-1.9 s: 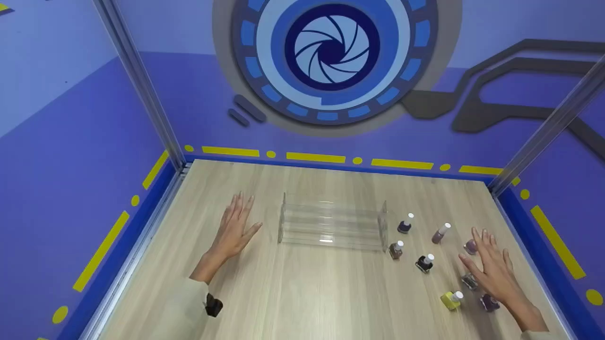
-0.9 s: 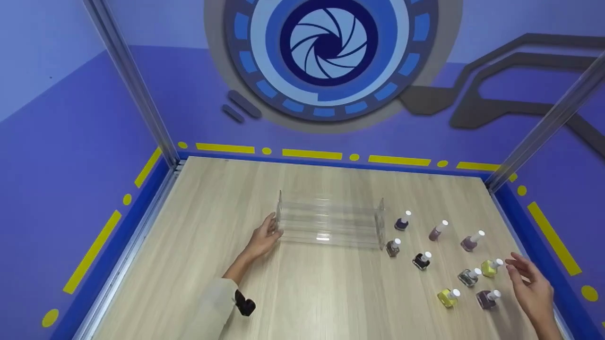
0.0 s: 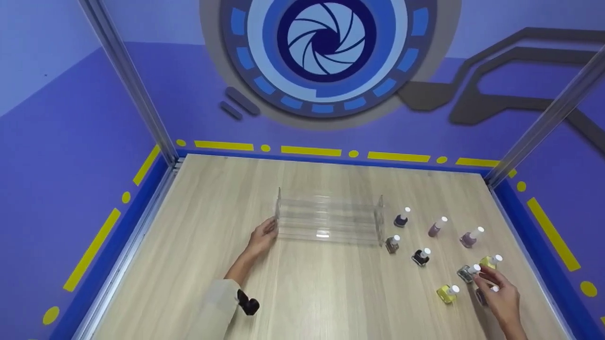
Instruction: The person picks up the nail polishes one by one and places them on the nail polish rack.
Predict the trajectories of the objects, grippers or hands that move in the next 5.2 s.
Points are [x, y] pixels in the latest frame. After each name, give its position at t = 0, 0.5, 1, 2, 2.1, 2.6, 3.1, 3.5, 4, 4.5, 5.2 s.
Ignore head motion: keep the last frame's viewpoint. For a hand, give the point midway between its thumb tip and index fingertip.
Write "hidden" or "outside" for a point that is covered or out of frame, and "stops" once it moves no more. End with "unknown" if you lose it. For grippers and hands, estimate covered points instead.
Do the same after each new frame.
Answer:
dark purple nail polish bottle: [484, 297] [489, 295] [492, 295] [491, 273] [485, 266] [447, 232] [413, 218] [392, 212] [358, 204] [339, 196] [312, 192]
right hand: [479, 273] [487, 285] [499, 293] [497, 270] [491, 264] [451, 232] [419, 216] [397, 212] [364, 203] [343, 195] [316, 192]

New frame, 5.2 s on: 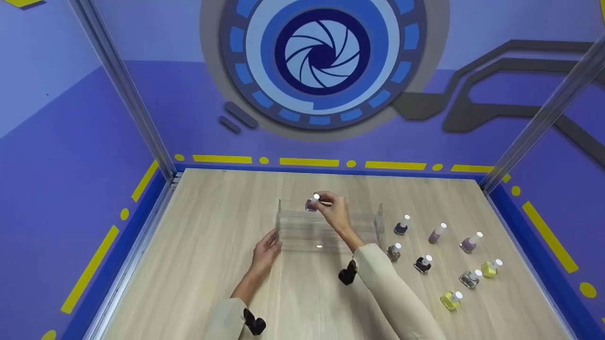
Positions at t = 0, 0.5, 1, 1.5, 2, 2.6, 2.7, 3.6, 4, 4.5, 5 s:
right hand: [316, 202] [311, 202] [309, 207] [321, 206] [353, 205] [373, 215] [377, 216] [457, 235] [485, 255] [478, 271] [476, 275]

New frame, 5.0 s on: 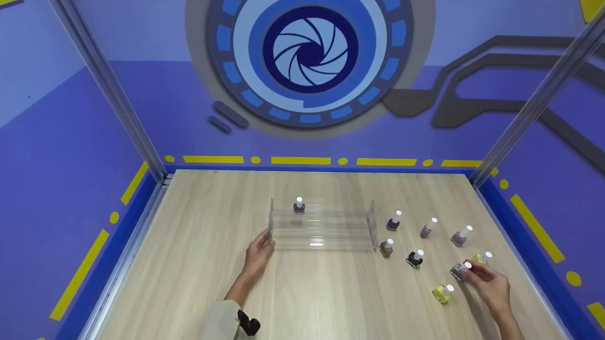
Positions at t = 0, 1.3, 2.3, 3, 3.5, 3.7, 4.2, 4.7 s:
silver glitter nail polish bottle: [460, 271] [431, 239] [375, 221] [339, 223] [314, 219] [306, 219] [301, 223] [298, 223]
right hand: [467, 268] [436, 235] [379, 220] [343, 220] [318, 217] [310, 217] [304, 222] [302, 219]

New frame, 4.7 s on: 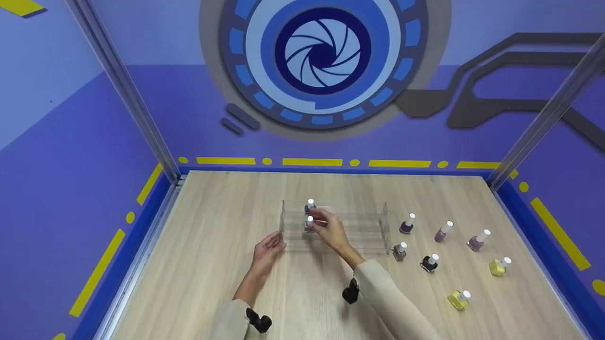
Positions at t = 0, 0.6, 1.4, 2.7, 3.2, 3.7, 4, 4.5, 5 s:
yellow nail polish bottle: [458, 299] [458, 299] [458, 299] [458, 299] [459, 298] [460, 294] [460, 283] [445, 259] [410, 234]
right hand: [314, 221] [345, 226] [433, 251] [455, 286] [462, 293] [464, 289] [464, 279] [449, 255] [415, 232]

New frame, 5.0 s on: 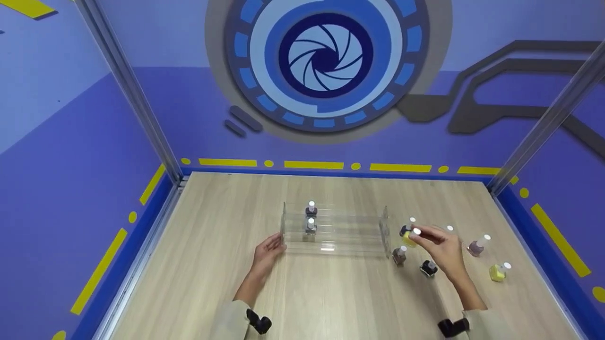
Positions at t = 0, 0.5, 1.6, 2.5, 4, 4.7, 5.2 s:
yellow nail polish bottle: [410, 237] [380, 219] [320, 236] [311, 245] stops
right hand: [415, 235] [384, 217] [322, 234] [313, 242] [384, 236] [482, 245] [510, 258]

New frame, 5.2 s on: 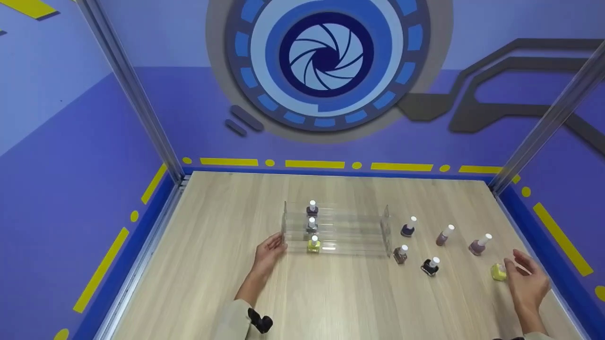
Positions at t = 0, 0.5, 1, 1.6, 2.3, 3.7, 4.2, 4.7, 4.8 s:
yellow nail polish bottle: [499, 272] [499, 271] [499, 272] [502, 266] [466, 238] [371, 213] [350, 207] [340, 207] [338, 209]
right hand: [512, 257] [508, 265] [506, 268] [512, 264] [474, 235] [378, 212] [356, 206] [345, 206] [345, 208]

